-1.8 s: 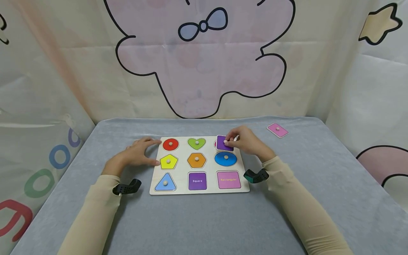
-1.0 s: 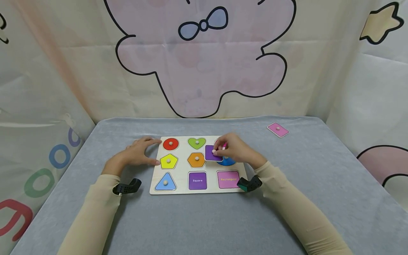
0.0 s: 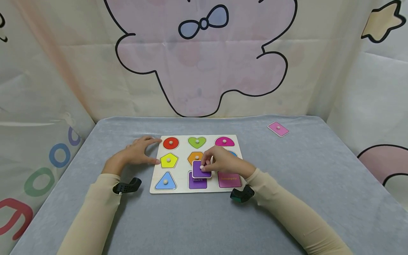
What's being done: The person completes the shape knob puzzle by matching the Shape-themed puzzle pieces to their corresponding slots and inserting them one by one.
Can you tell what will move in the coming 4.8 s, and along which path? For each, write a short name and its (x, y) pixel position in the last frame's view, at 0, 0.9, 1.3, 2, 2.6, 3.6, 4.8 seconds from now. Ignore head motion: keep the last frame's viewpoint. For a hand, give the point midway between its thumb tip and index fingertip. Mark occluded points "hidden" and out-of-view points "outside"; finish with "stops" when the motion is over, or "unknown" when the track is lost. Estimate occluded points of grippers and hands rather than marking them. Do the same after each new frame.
purple square puzzle piece: (201, 169) (198, 179) stops
right hand: (205, 170) (200, 179) (200, 180) (200, 180) (200, 178) (222, 143) (265, 119)

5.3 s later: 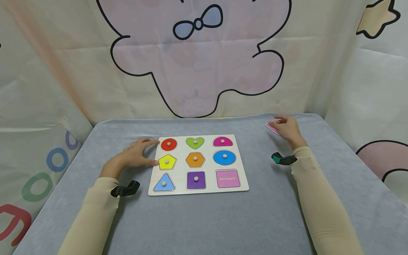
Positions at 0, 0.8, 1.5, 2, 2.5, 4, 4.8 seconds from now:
pink rectangle puzzle piece: (275, 128) (275, 127) (274, 130) (274, 131) (274, 130) (256, 132) (248, 132)
right hand: (275, 119) (279, 126) (277, 130) (277, 131) (277, 129) (258, 131) (250, 132)

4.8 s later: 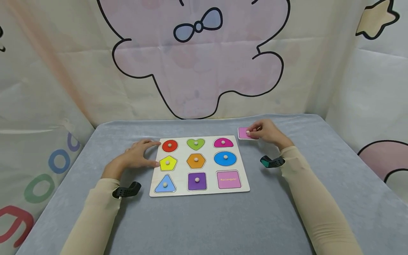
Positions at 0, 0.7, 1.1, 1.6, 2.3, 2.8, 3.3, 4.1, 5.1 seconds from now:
pink rectangle puzzle piece: (248, 133) (244, 135) (244, 140) (244, 148) (243, 155) (241, 158) (238, 162) (235, 167) (231, 174)
right hand: (251, 133) (246, 135) (246, 141) (246, 149) (246, 156) (243, 160) (241, 163) (238, 169) (234, 176)

